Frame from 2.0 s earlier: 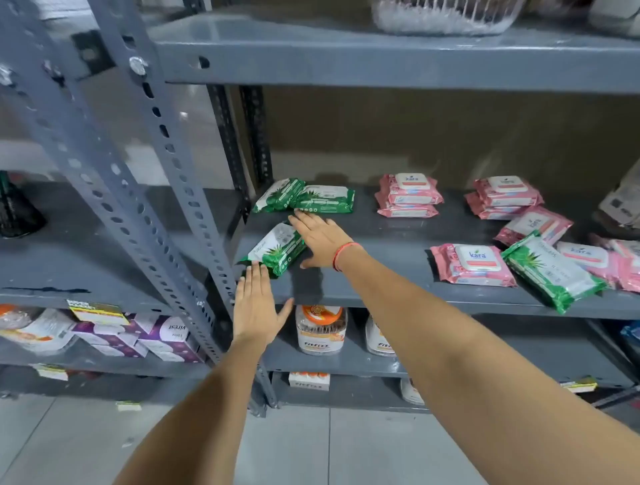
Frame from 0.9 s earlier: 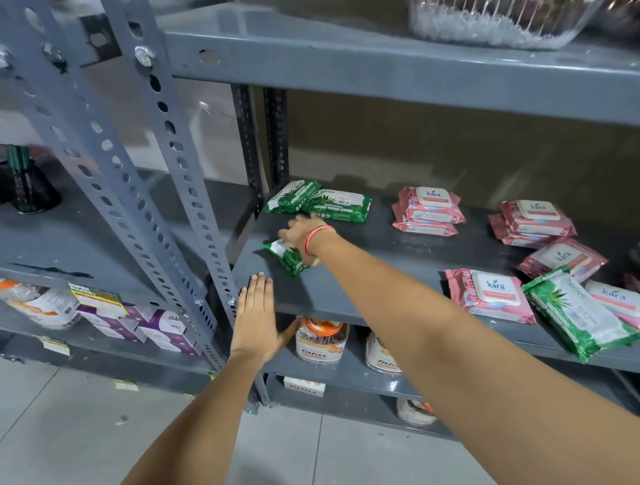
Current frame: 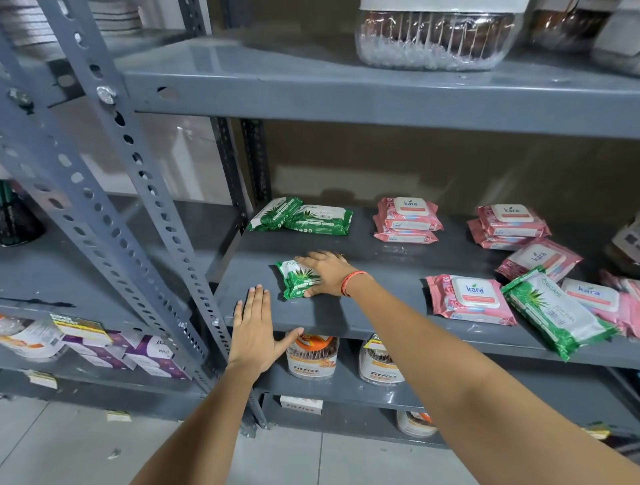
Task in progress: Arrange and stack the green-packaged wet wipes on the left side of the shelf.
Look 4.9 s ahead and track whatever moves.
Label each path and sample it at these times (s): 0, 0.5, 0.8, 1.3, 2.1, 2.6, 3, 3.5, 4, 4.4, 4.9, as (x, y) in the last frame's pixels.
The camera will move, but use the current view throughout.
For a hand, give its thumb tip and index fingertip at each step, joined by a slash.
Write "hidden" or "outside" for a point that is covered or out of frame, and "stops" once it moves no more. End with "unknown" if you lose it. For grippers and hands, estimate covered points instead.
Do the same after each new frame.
green wet wipes pack: (557, 311) (557, 311) (557, 311) (557, 311) (544, 301) (533, 284) (413, 250) (325, 253) (312, 258) (305, 263) (307, 263)
left hand: (300, 325)/(262, 295) (303, 325)/(265, 290) (304, 325)/(265, 289) (305, 322)/(268, 285) (412, 317)/(405, 302) (412, 318)/(406, 301) (366, 334)/(358, 310) (302, 327)/(290, 306) (306, 325)/(293, 302) (306, 327)/(293, 299) (311, 325)/(297, 304)
right hand: (305, 292)/(297, 254) (294, 287)/(301, 252) (292, 293)/(301, 260) (308, 286)/(312, 259) (525, 322)/(563, 290) (512, 300)/(557, 278) (404, 272)/(431, 241) (309, 266)/(341, 247) (309, 280)/(318, 244) (306, 285)/(304, 240) (309, 279)/(315, 234)

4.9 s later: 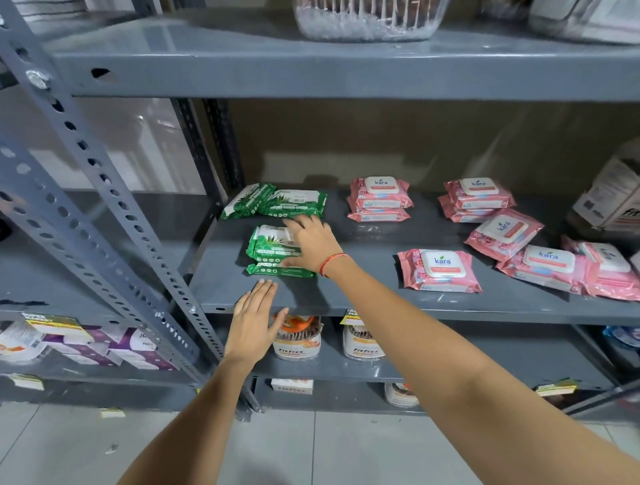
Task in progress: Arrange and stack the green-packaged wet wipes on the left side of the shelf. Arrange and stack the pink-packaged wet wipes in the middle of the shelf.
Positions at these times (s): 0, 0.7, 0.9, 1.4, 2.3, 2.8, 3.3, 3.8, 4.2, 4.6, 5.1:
pink Kara wipes pack: (439, 270) (437, 270) (428, 262) (396, 260) (398, 268) stops
pink Kara wipes pack: (546, 268) (546, 268) (546, 268) (546, 268) (546, 268) (547, 265) (528, 286) (421, 252) (417, 251) (401, 243) (401, 247)
left hand: (287, 305)/(273, 286) (371, 300)/(355, 274) (372, 301)/(356, 274) (370, 299)/(354, 275) (366, 298)/(352, 277) (366, 297)/(353, 275) (367, 298)/(353, 274) (366, 299)/(353, 276) stops
right hand: (282, 261)/(287, 217) (437, 297)/(434, 246) (424, 284)/(428, 239) (390, 278)/(392, 232) (421, 246)/(441, 214) (500, 274)/(537, 228) (492, 276)/(521, 265) (396, 235)/(424, 237) (399, 238)/(431, 236) (393, 256)/(409, 235) (404, 263)/(391, 225)

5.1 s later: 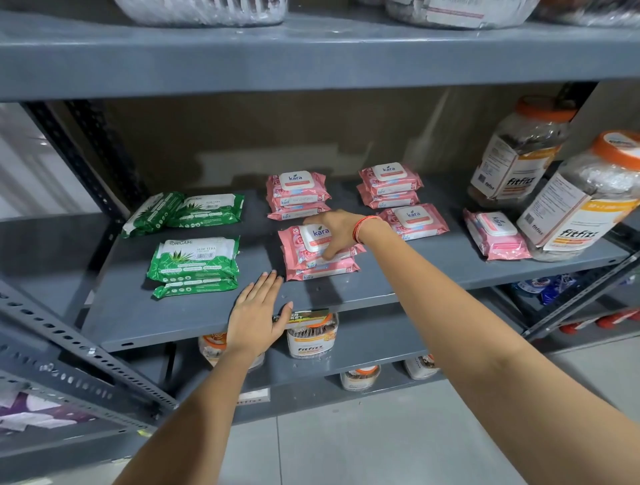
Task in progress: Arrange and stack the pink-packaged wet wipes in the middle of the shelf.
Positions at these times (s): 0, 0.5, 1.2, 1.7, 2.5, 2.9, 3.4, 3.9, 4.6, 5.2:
pink Kara wipes pack: (414, 221) (414, 221) (414, 221) (413, 221) (426, 222) (441, 237) (458, 240) stops
pink Kara wipes pack: (496, 234) (496, 234) (496, 234) (496, 234) (496, 234) (496, 234) (488, 231) (480, 233) (436, 222) (428, 230)
left hand: (290, 301)/(277, 283) (291, 301)/(278, 277) (355, 313)/(352, 292) (398, 300)/(385, 267) (390, 297)/(377, 276) (392, 295)/(379, 273) stops
right hand: (323, 258)/(308, 221) (320, 268)/(307, 218) (350, 231)/(362, 193) (410, 246)/(410, 204) (407, 241)/(411, 207) (417, 259)/(416, 221) (469, 222)/(496, 214) (465, 239)/(493, 217) (419, 227)/(454, 208) (432, 248)/(422, 211)

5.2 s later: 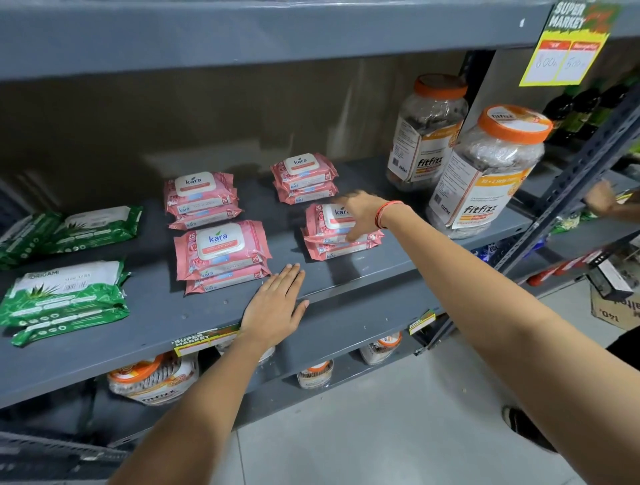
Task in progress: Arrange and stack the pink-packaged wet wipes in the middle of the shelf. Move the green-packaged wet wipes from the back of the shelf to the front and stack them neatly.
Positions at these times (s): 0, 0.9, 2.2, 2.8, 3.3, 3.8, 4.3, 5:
pink Kara wipes pack: (228, 278) (228, 278) (234, 274) (222, 279) (208, 279) stops
pink Kara wipes pack: (342, 246) (346, 243) (355, 243) stops
pink Kara wipes pack: (340, 222) (343, 222) (355, 221) stops
left hand: (307, 298)/(298, 273) (326, 252)/(320, 219) (231, 280)/(204, 234) (214, 283)/(174, 227) (75, 330)/(22, 278) (69, 326)/(20, 281) (66, 331)/(12, 287) (34, 343)/(18, 336)
right hand: (345, 241)/(334, 202) (359, 245)/(364, 203) (246, 279)/(246, 222) (236, 271)/(245, 209) (112, 319)/(103, 243) (94, 330)/(90, 257) (87, 335)/(84, 262) outside

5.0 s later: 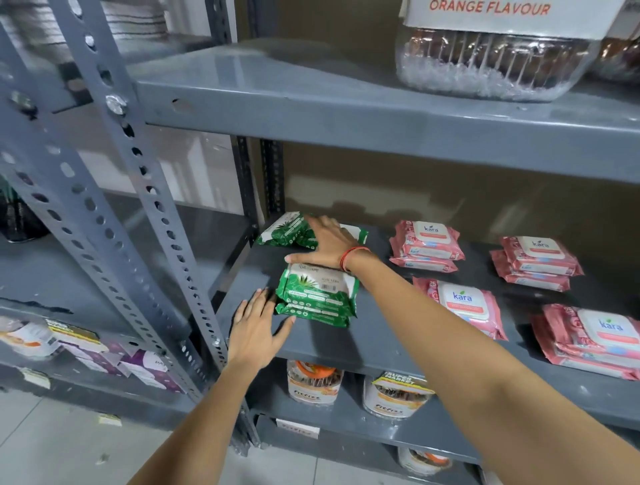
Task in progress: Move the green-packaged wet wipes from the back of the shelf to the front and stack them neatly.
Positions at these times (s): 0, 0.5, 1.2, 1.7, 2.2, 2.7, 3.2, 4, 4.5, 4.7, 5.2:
green wet wipes pack: (285, 229) (284, 227) (283, 230) (318, 224) (323, 224) (332, 226) (332, 227) (330, 229) (335, 226) stops
left hand: (293, 315)/(272, 300) (286, 316)/(272, 300) (285, 316)/(274, 300) (284, 317)/(271, 305) (284, 317)/(272, 303) (285, 318)/(274, 303) (285, 319)/(275, 305) (284, 320)/(274, 305) (289, 319)/(270, 307) (287, 324)/(268, 315) (284, 327)/(267, 306)
right hand: (288, 257)/(305, 212) (275, 245)/(291, 202) (280, 246)/(291, 211) (305, 246)/(336, 216) (322, 247)/(319, 214) (333, 235)/(334, 221) (323, 242)/(326, 210) (311, 246)/(324, 211) (281, 287)/(300, 251) (290, 324)/(305, 279) (295, 318)/(307, 278)

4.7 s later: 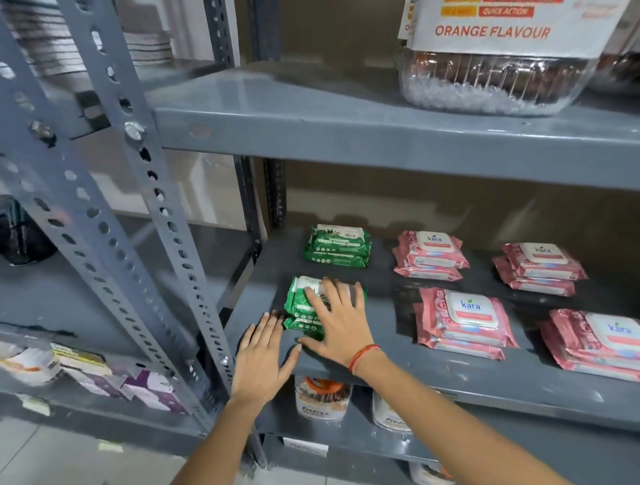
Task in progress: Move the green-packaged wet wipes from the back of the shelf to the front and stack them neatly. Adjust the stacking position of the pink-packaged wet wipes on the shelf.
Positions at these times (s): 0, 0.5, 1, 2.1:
left hand: (296, 340)/(276, 331) (293, 344)/(274, 322) (397, 371)/(384, 329) (431, 373)/(411, 331)
right hand: (299, 340)/(312, 294) (304, 334)/(314, 293) (417, 331)/(444, 292) (491, 346)/(519, 306)

